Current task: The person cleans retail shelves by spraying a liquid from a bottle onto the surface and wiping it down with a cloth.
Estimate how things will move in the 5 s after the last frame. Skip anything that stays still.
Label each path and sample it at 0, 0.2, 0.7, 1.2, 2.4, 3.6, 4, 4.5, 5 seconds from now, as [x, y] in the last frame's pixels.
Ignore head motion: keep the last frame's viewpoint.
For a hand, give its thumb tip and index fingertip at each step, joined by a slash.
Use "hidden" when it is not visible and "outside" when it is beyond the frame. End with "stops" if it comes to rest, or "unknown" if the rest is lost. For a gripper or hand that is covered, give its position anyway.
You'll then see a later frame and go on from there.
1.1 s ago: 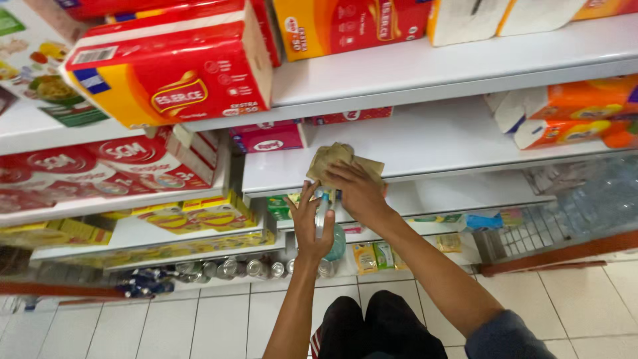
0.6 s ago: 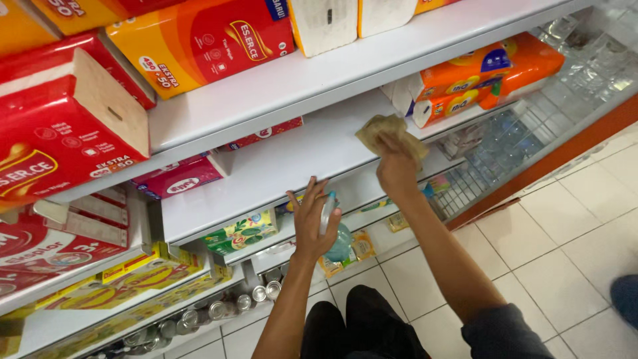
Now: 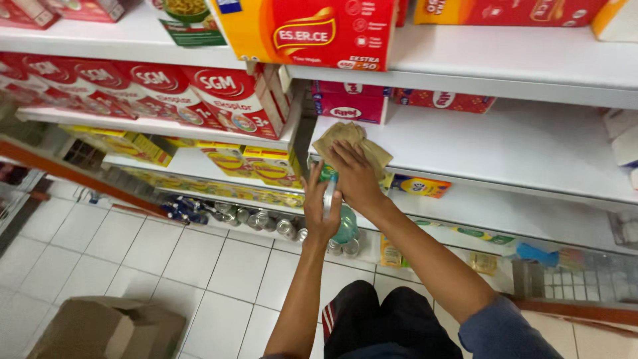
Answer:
tan cleaning cloth: [349, 146] [331, 143] [485, 157] [468, 165] [468, 177] [637, 226] outside [607, 215] [462, 188]
teal spray bottle: [343, 218] [329, 215] [444, 229] [442, 235] [410, 223] [561, 269] [604, 273] [573, 263] [456, 263]
left hand: [338, 191]/[332, 182] [325, 187]/[319, 174] [470, 208]/[465, 191] [458, 216]/[452, 201] [432, 195]/[431, 178] [608, 255]/[596, 236] outside/[635, 238] [601, 246]/[587, 225] [464, 235]/[457, 221]
right hand: [336, 178]/[328, 149] [329, 173]/[313, 152] [483, 186]/[471, 163] [460, 196]/[458, 172] [460, 201]/[444, 181] outside outside [604, 220]/[614, 209] [453, 200]/[455, 200]

